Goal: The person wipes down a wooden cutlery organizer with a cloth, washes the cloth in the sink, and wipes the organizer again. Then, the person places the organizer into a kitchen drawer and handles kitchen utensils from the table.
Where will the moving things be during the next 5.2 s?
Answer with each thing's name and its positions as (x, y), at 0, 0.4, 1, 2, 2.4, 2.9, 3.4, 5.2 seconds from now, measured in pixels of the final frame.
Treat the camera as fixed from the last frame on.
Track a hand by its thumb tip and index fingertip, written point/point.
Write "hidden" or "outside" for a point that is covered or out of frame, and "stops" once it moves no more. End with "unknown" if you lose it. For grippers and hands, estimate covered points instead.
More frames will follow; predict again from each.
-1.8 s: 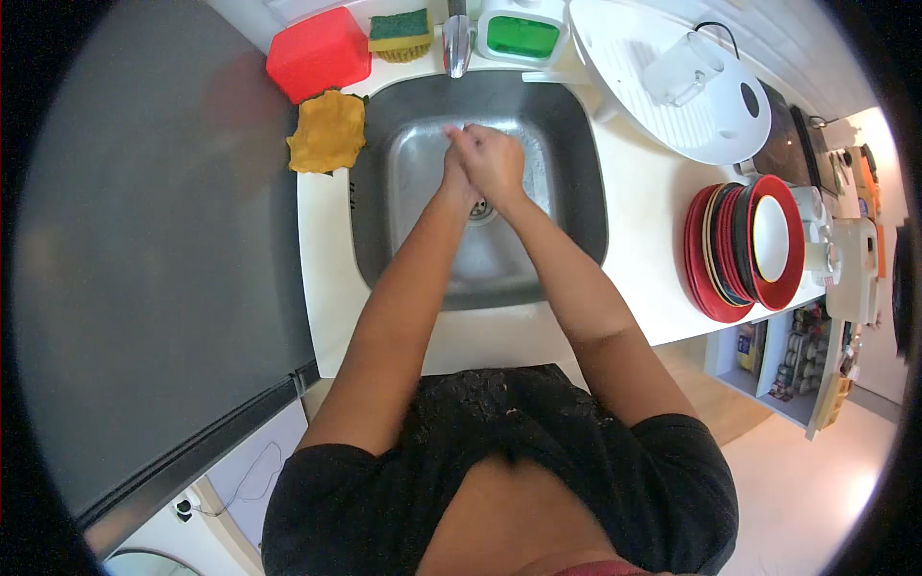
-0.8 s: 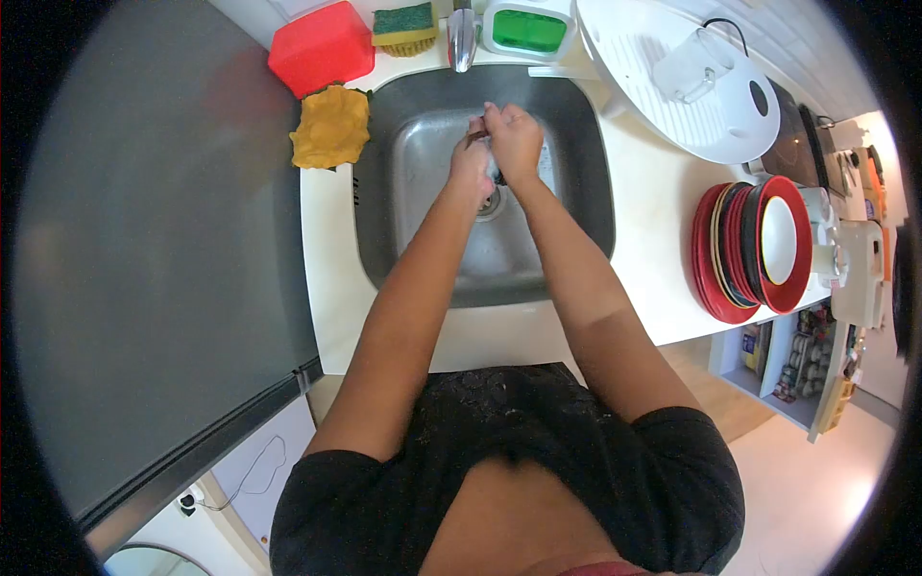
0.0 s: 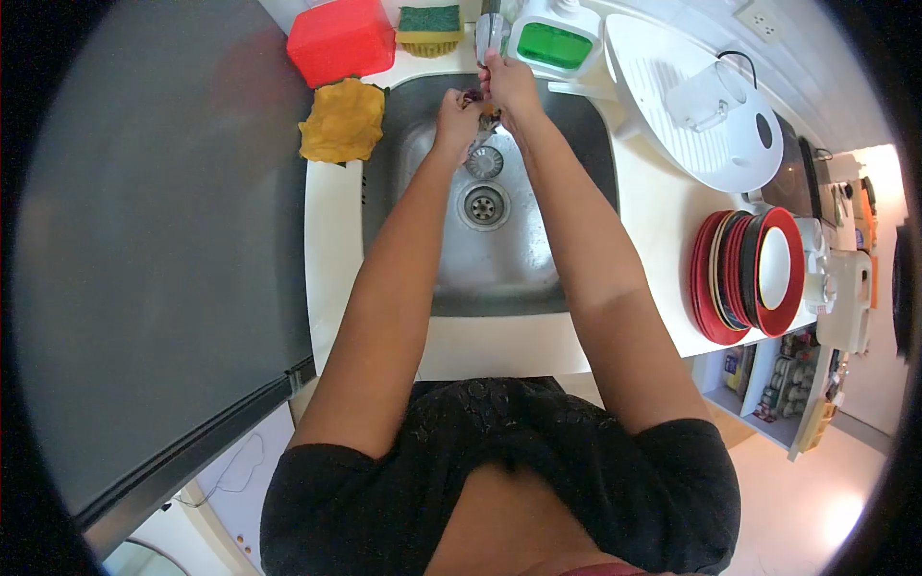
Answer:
yellow and patterned cloth: (483, 122) (489, 152) (483, 167) (481, 152) (524, 180) (510, 219) (502, 208) (505, 238)
left hand: (483, 102)/(476, 96) (480, 98)/(485, 94) (497, 139)/(489, 121) (503, 113)/(483, 117) (539, 156)/(522, 157) (565, 178)/(571, 174) (552, 150)/(547, 179) (478, 149)/(483, 170)
right hand: (484, 49)/(477, 67) (468, 81)/(460, 88) (461, 104)/(459, 104) (496, 98)/(514, 121) (561, 148)/(503, 147) (483, 214)/(481, 199) (468, 211)/(474, 201) (518, 225)/(516, 223)

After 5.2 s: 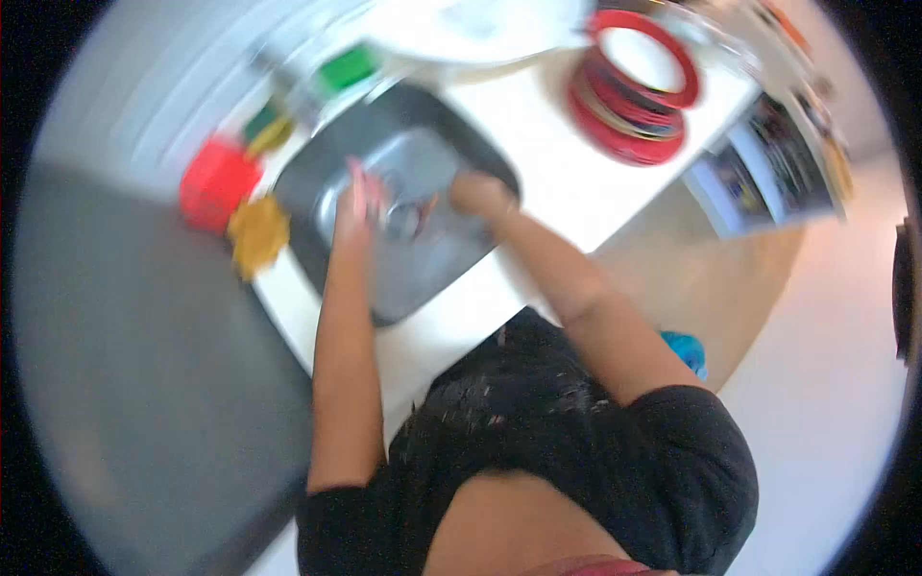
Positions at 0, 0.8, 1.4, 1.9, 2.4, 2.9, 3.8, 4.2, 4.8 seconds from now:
yellow and patterned cloth: (429, 215) (576, 267) (790, 283) (815, 230) (840, 194) (836, 196) (814, 170) (804, 203) (837, 219)
left hand: (355, 167)/(370, 179) (569, 220)/(544, 221) (787, 252)/(790, 229) (803, 179)/(800, 180) (816, 159)/(821, 159) (815, 158)/(820, 158) (822, 177)/(821, 179) (827, 181)/(826, 180) (828, 197)/(830, 199)
right hand: (430, 197)/(429, 198) (631, 271)/(616, 213) (796, 282)/(791, 274) (822, 232)/(820, 231) (835, 199)/(841, 193) (832, 198)/(833, 192) (807, 165)/(816, 164) (810, 204)/(808, 203) (838, 219)/(835, 216)

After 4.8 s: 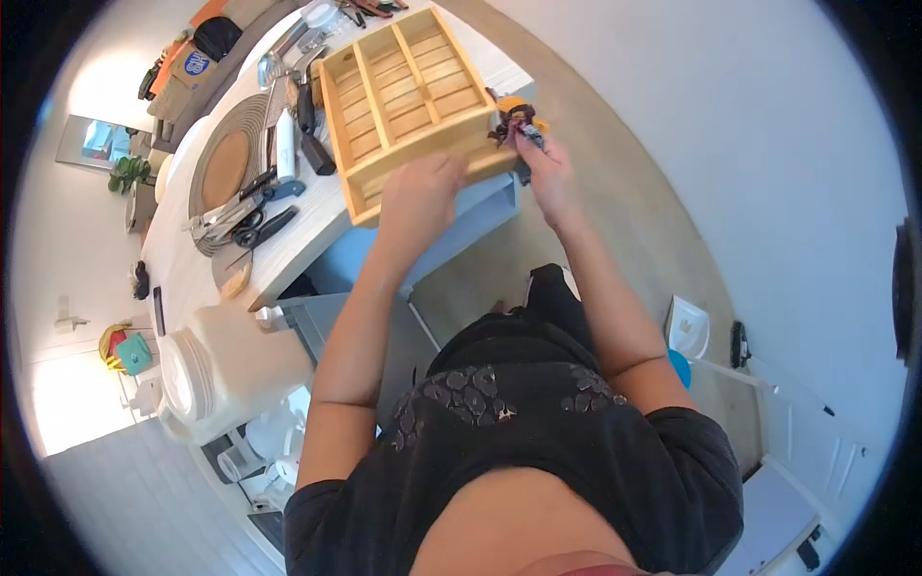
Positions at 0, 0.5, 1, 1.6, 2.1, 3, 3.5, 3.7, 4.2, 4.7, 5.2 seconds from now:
yellow and patterned cloth: (516, 125) (502, 69) (439, 21) (363, 16) (443, 23) (460, 30) (496, 126) (429, 156) (418, 56) (432, 90) (377, 74)
wooden cutlery organizer: (408, 112) (453, 73) (420, 107) (411, 123) (407, 118) (418, 114) (415, 115) (416, 109) (416, 112) (418, 108) (412, 125)
left hand: (456, 186)/(460, 169) (440, 209)/(457, 188) (445, 231)/(433, 213) (420, 204)/(414, 205) (405, 218)/(405, 215) (401, 207)/(406, 210) (397, 210)/(403, 203) (396, 202)/(401, 197) (396, 202)/(401, 196) (400, 207)/(403, 200) (415, 210)/(416, 210)
right hand: (520, 134)/(506, 130) (506, 96)/(487, 89) (444, 28)/(439, 22) (370, 18)/(369, 15) (466, 9)/(441, 20) (496, 30)/(467, 32) (503, 107)/(480, 124) (453, 122)/(430, 145) (440, 47)/(414, 62) (436, 71)/(416, 90) (383, 49)/(371, 62)

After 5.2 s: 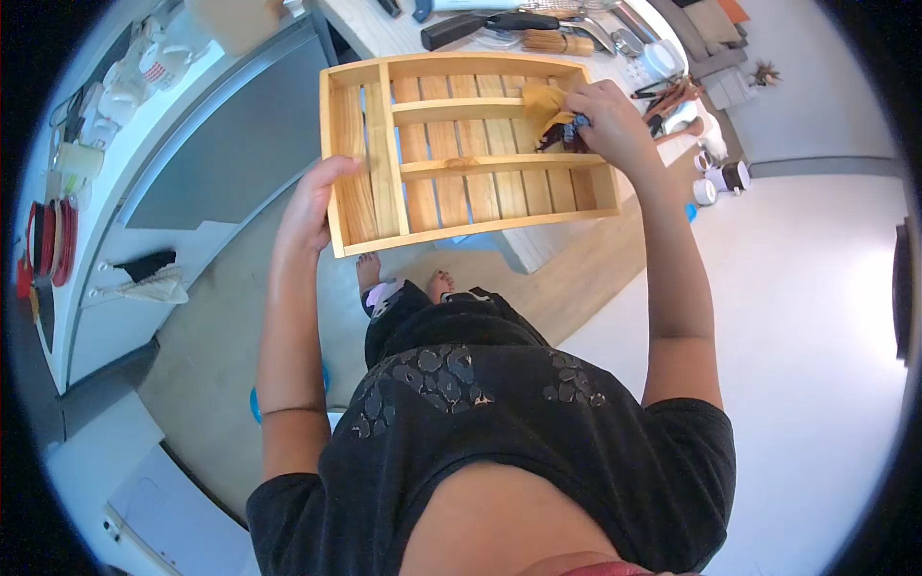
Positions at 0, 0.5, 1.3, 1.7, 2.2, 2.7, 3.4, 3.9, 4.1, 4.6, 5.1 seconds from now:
yellow and patterned cloth: (555, 114) (415, 121) (431, 43) (411, 74) (511, 83) (515, 89) (579, 117) (579, 115) (562, 118) (607, 118) (592, 124)
wooden cutlery organizer: (465, 150) (465, 149) (461, 156) (471, 158) (482, 168) (490, 174) (488, 171) (483, 170) (482, 168) (482, 169) (491, 169)
left hand: (352, 156)/(368, 155) (360, 170)/(375, 163) (341, 127)/(367, 139) (358, 126)/(368, 143) (364, 132)/(372, 145) (369, 135)/(374, 146) (369, 130)/(377, 140) (367, 139)/(372, 148) (366, 132)/(372, 144) (375, 127)/(378, 136) (380, 127)/(385, 137)
right hand: (590, 124)/(572, 108) (435, 120)/(418, 92) (440, 57)/(435, 23) (419, 86)/(419, 64) (511, 95)/(516, 73) (525, 98)/(521, 77) (591, 120)/(593, 107) (589, 124)/(602, 123) (569, 119)/(582, 118) (618, 110)/(619, 104) (606, 118)/(611, 114)

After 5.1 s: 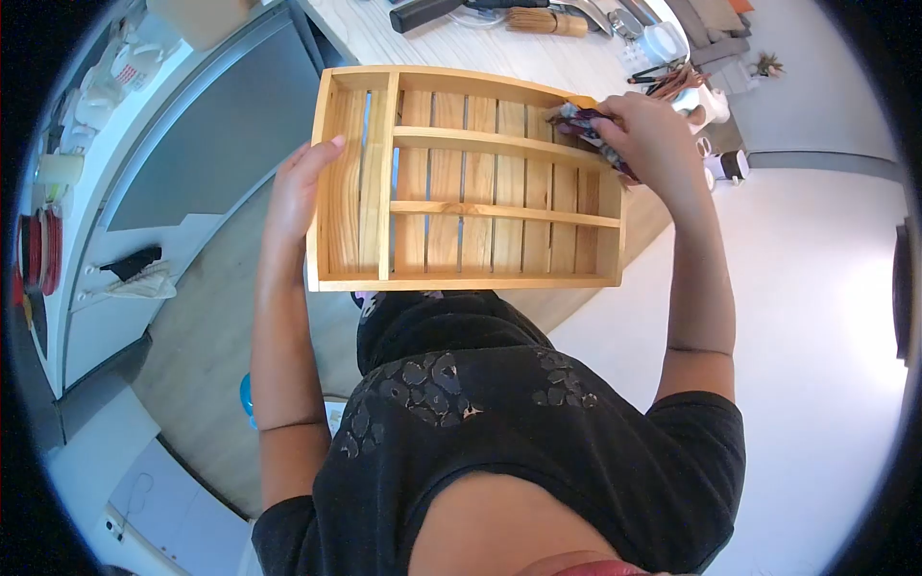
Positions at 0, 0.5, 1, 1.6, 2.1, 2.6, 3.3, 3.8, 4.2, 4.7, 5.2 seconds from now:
yellow and patterned cloth: (585, 127) (420, 106) (500, 112) (536, 125) (513, 120) (506, 117) (566, 125) (557, 114) (391, 99) (306, 122) (317, 120)
wooden cutlery organizer: (467, 180) (464, 184) (464, 183) (460, 182) (457, 181) (446, 177) (472, 184) (469, 183) (461, 181) (446, 188) (442, 174)
left hand: (340, 138)/(350, 145) (341, 142)/(351, 151) (340, 142)/(350, 148) (336, 142)/(345, 147) (335, 142)/(347, 145) (334, 151)/(343, 150) (330, 181)/(342, 168) (324, 179)/(342, 171) (326, 170)/(337, 166) (296, 144)/(341, 152) (315, 150)/(339, 156)
right hand: (601, 122)/(607, 116) (429, 111)/(419, 99) (527, 113)/(519, 101) (557, 116)/(535, 110) (542, 114)/(515, 100) (531, 106)/(504, 99) (598, 135)/(592, 120) (591, 127)/(582, 107) (404, 127)/(393, 118) (337, 118)/(330, 108) (336, 143)/(346, 129)

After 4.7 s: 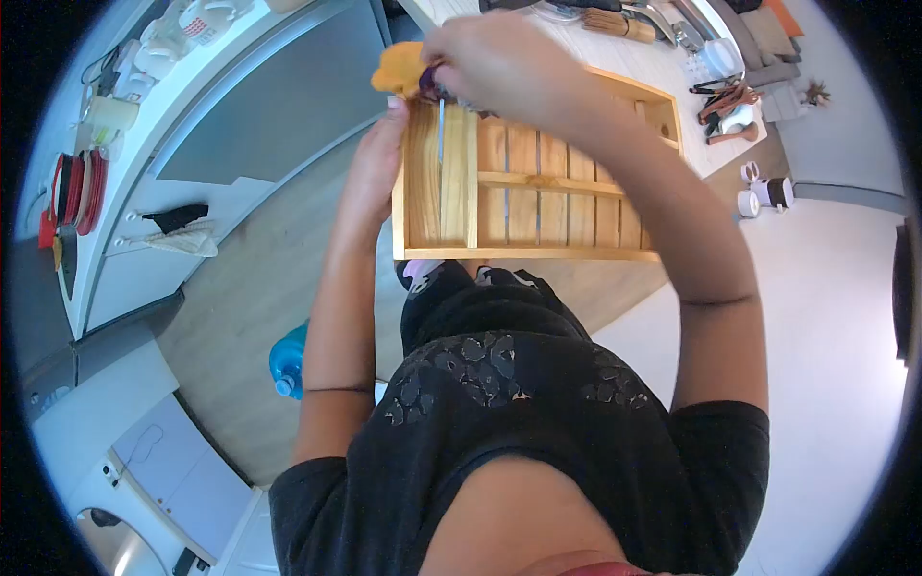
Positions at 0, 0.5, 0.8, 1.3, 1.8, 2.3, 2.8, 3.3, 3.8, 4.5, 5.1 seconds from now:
yellow and patterned cloth: (412, 73) (408, 81) (415, 128) (430, 224) (558, 226) (651, 223) (664, 155) (770, 226) (709, 117) (723, 125) (723, 125)
wooden cutlery organizer: (536, 158) (534, 145) (531, 144) (541, 149) (558, 154) (561, 158) (568, 151) (572, 144) (570, 142) (573, 147) (595, 177)
left hand: (397, 93)/(435, 112) (415, 102)/(431, 116) (414, 99)/(430, 120) (414, 99)/(431, 116) (435, 104)/(445, 118) (438, 102)/(453, 115) (442, 99)/(450, 110) (444, 97)/(461, 105) (435, 101)/(452, 109) (454, 149)/(458, 145) (439, 176)/(458, 160)
right hand: (445, 74)/(436, 66) (436, 101)/(445, 91) (438, 103)/(457, 90) (458, 214)/(447, 217) (575, 219)/(551, 208) (667, 199)/(646, 195) (683, 164)/(671, 165) (762, 222)/(762, 204) (705, 98)/(704, 88) (715, 183)/(715, 175) (614, 286)/(648, 251)

